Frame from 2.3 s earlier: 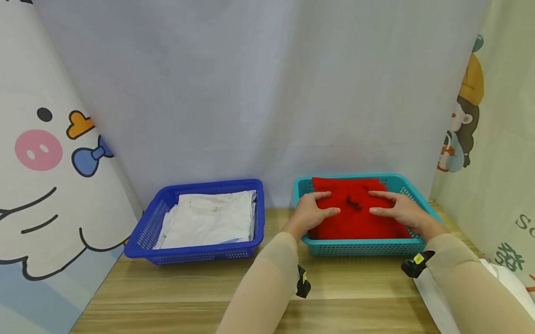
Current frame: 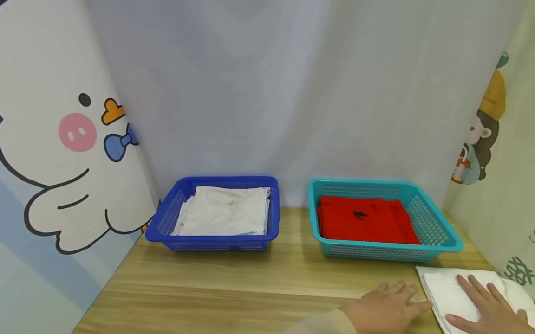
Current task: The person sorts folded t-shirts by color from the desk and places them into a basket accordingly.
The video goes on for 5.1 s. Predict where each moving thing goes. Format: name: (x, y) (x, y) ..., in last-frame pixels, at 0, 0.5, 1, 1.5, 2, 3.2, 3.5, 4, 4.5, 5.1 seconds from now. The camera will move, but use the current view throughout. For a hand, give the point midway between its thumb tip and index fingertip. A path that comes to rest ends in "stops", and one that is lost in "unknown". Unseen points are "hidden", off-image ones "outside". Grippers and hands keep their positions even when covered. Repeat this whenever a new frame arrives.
folded white t-shirt with black label: (478, 306) (456, 309) (397, 307) (366, 307) (339, 303) (305, 305) (305, 303) (305, 304) (304, 309) (308, 310)
left hand: (417, 314) (408, 316) (367, 305) (332, 302) (307, 301) (280, 295) (269, 288) (274, 287) (276, 292) (282, 296)
right hand: (437, 282) (413, 283) (360, 286) (327, 285) (308, 285) (314, 289) (323, 283) (323, 290) (316, 295) (316, 295)

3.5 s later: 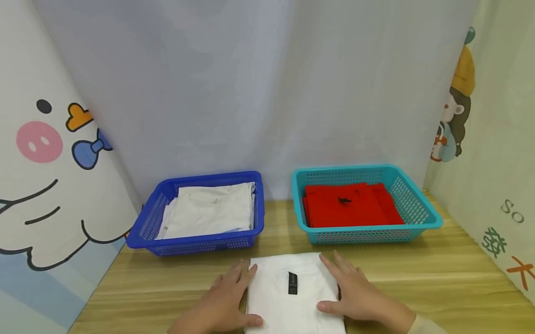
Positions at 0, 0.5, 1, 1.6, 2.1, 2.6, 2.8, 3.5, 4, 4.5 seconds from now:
folded white t-shirt with black label: (294, 295) (294, 295) (294, 300) (297, 302) (292, 281) (260, 236) (249, 222) (217, 205) (208, 207) hidden
left hand: (259, 283) (264, 282) (266, 286) (272, 290) (261, 266) (235, 222) (226, 209) (201, 191) (194, 193) unknown
right hand: (311, 273) (312, 279) (305, 285) (305, 285) (304, 264) (276, 221) (265, 208) (233, 191) (224, 195) unknown

